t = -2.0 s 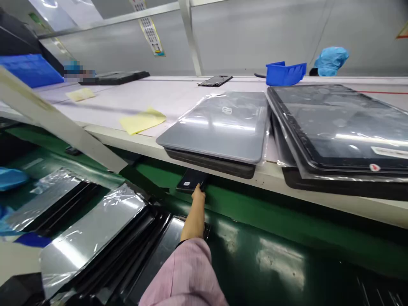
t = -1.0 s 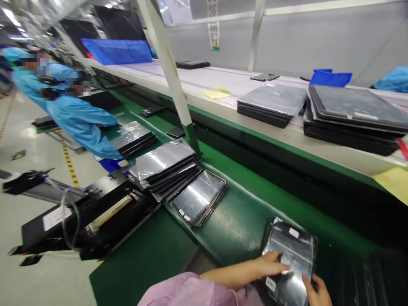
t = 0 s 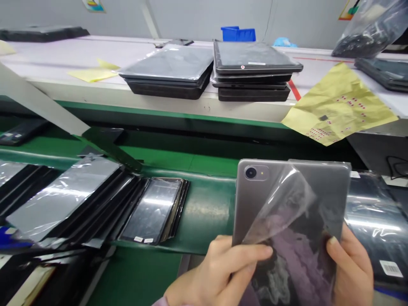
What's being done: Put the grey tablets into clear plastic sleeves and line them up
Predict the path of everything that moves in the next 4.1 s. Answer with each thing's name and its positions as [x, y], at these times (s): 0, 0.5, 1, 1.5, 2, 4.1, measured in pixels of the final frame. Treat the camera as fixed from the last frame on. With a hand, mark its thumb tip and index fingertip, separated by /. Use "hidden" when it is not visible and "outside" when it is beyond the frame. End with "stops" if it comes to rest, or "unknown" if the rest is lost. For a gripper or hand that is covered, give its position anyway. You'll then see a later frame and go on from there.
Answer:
grey tablet with clear plastic film: [290, 238] [302, 247] [267, 238] [266, 240] [262, 231] [268, 214]
left hand: [247, 262]/[274, 250] [252, 279]/[278, 268] [236, 222]/[236, 216] [232, 222]/[240, 215] unknown
right hand: [324, 236]/[323, 211] [334, 248]/[339, 216] [310, 248]/[305, 232] unknown

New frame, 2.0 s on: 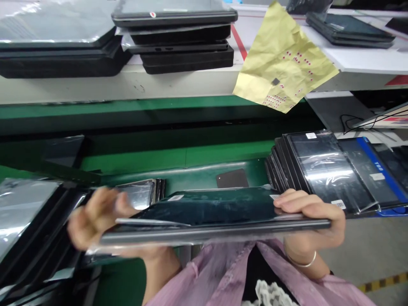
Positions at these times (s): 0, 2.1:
grey tablet with clear plastic film: [217, 216] [240, 192]

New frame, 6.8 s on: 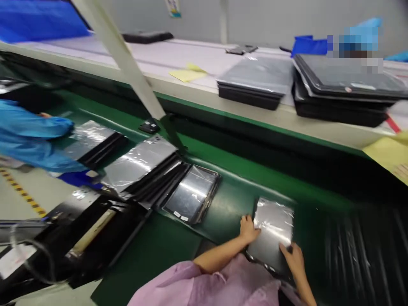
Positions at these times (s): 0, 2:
grey tablet with clear plastic film: [272, 233] [346, 273]
left hand: [262, 232]/[254, 216] [295, 248]/[293, 240]
right hand: [282, 240]/[289, 249] outside

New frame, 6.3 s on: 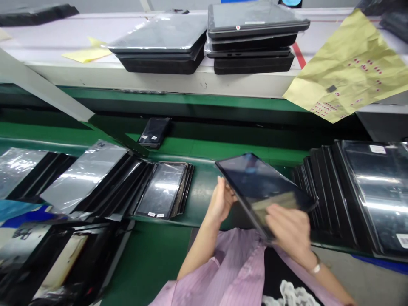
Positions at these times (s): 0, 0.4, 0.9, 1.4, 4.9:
grey tablet with clear plastic film: [265, 192] [245, 199] [244, 198] [361, 202] hidden
left hand: [224, 175]/[231, 174] [240, 191]/[235, 190] [236, 201]/[233, 194] [311, 220]/[305, 178] unknown
right hand: [265, 219]/[265, 218] [264, 203]/[266, 200] [254, 200]/[256, 201] outside unknown

